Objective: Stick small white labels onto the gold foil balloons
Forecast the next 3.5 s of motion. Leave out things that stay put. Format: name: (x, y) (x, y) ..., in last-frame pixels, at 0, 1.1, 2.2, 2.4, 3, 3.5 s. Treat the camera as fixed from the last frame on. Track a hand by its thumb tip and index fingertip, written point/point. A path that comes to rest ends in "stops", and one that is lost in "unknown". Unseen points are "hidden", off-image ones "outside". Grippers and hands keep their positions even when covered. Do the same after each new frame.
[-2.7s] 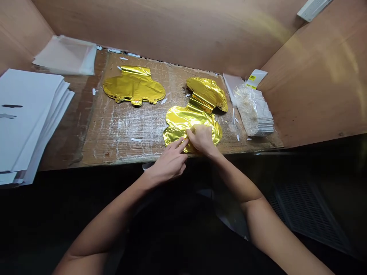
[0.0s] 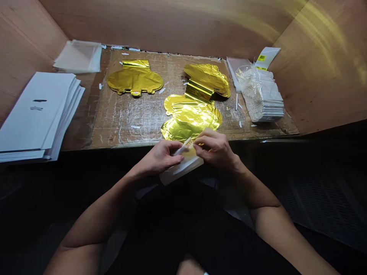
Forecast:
nearly empty label backing sheet: (181, 164) (184, 168) (185, 152) (182, 153) (183, 164) hidden
gold foil balloon: (192, 118) (192, 118) (187, 118) (186, 116) (209, 78) hidden
left hand: (184, 159)/(187, 159) (177, 168)/(191, 156) (175, 155)/(178, 160) (173, 156)/(181, 157) (174, 163)/(182, 164) (193, 139)/(198, 135)
right hand: (194, 145)/(194, 148) (191, 147)/(188, 145) (194, 132)/(200, 132) (194, 124)/(204, 127) (206, 61)/(216, 67) unknown

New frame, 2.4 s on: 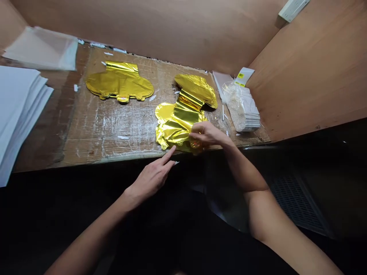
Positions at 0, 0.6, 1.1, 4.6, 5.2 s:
nearly empty label backing sheet: (175, 163) (176, 175) hidden hidden hidden
gold foil balloon: (181, 127) (201, 92) hidden (194, 74) (194, 74)
gold foil balloon: hidden (182, 121) (182, 121) (197, 104) (199, 104)
left hand: (167, 168)/(175, 168) (168, 175)/(175, 175) (188, 149)/(192, 145) (180, 95)/(178, 96) unknown
right hand: (189, 134)/(198, 137) (201, 76)/(209, 82) unknown

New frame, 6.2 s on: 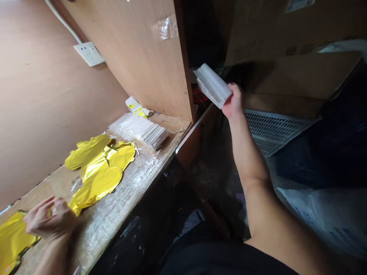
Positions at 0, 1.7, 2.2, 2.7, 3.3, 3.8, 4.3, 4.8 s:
printed white label sheet: (213, 86) outside outside (42, 231) (48, 254) (49, 266) (55, 265) (56, 266)
stack of gold foil balloons: (13, 241) (9, 255) (7, 274) outside outside stops
right hand: (221, 81)/(215, 89) (21, 234)/(34, 222) (3, 260)/(12, 245) unknown

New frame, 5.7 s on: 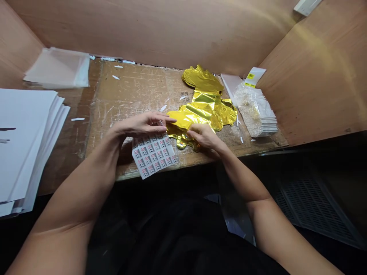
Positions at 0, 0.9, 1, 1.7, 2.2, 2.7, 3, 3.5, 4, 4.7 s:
printed white label sheet: (154, 156) (160, 167) (160, 162) (176, 145) (159, 159) (157, 162) (161, 154) (171, 144) (161, 151) (167, 150)
gold foil balloon: (189, 122) (201, 102) (213, 103) (211, 108) (211, 108) (211, 108) (211, 108) hidden hidden hidden
gold foil balloon: hidden (189, 125) (188, 124) (184, 117) (185, 126) (183, 123) (191, 126) (210, 104) stops
gold foil balloon: hidden hidden hidden hidden hidden hidden hidden (179, 117) (186, 126) (189, 123)
left hand: (168, 132)/(175, 127) (179, 147)/(186, 143) (178, 141)/(178, 142) (180, 123)/(171, 129) (173, 136)/(173, 136) (172, 140)/(174, 140) (170, 127)/(169, 130) (175, 122)/(169, 127) (171, 127)/(168, 132) (172, 122)/(176, 126)
right hand: (187, 132)/(191, 137) (209, 100)/(214, 108) (231, 81)/(231, 95) (185, 129)/(182, 130) (191, 130)/(192, 134) (185, 131)/(190, 133) (192, 120)/(198, 127) (180, 122)/(179, 125) (190, 125)/(191, 130) (187, 126)/(193, 132)

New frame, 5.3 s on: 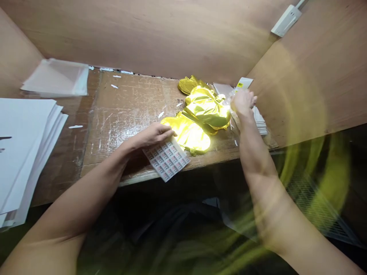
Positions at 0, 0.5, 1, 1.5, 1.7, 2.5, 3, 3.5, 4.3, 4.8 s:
printed white label sheet: (166, 158) (169, 148) (177, 145) (153, 163) (153, 164) (157, 161) (154, 176) (156, 163) (155, 164) (148, 172)
gold foil balloon: (188, 133) (188, 133) (188, 133) (181, 130) (181, 130) (180, 130) (179, 129) (178, 131) (180, 132) (180, 127)
left hand: (175, 134)/(169, 140) (169, 119)/(160, 129) (170, 133)/(166, 137) (168, 141)/(170, 142) (168, 141)/(169, 143) (169, 138)/(167, 141) (179, 145)/(171, 150) (167, 137)/(166, 138) (167, 138)/(166, 139) (171, 144)/(173, 144)
right hand: (220, 86)/(224, 97) (191, 141)/(185, 139) (196, 128)/(195, 130) (181, 139)/(183, 142) (181, 138)/(183, 140) (182, 137)/(187, 134) (177, 142)/(184, 140) (182, 142)/(184, 138) (186, 136)/(192, 139) (184, 140)/(190, 144)

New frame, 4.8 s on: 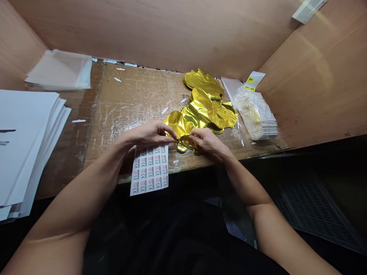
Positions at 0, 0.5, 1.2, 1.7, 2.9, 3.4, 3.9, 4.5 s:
printed white label sheet: (150, 169) (155, 174) (183, 154) (158, 172) (160, 173) (184, 142) stops
gold foil balloon: (185, 125) (217, 108) (217, 108) (217, 108) hidden hidden hidden hidden
gold foil balloon: hidden (193, 131) (191, 120) (185, 128) (219, 105) stops
left hand: (174, 142)/(176, 141) (180, 145)/(181, 146) (186, 137)/(178, 125) (169, 150)/(178, 134) (173, 152)/(182, 142) (180, 121)/(170, 131) (180, 124)/(173, 125) (177, 120)/(173, 126)
right hand: (188, 137)/(194, 142) (242, 87)/(238, 95) (187, 132)/(185, 132) (189, 135)/(192, 139) (244, 89)/(243, 94) (197, 135)/(200, 137) (199, 139)/(201, 141) (202, 137)/(202, 145)

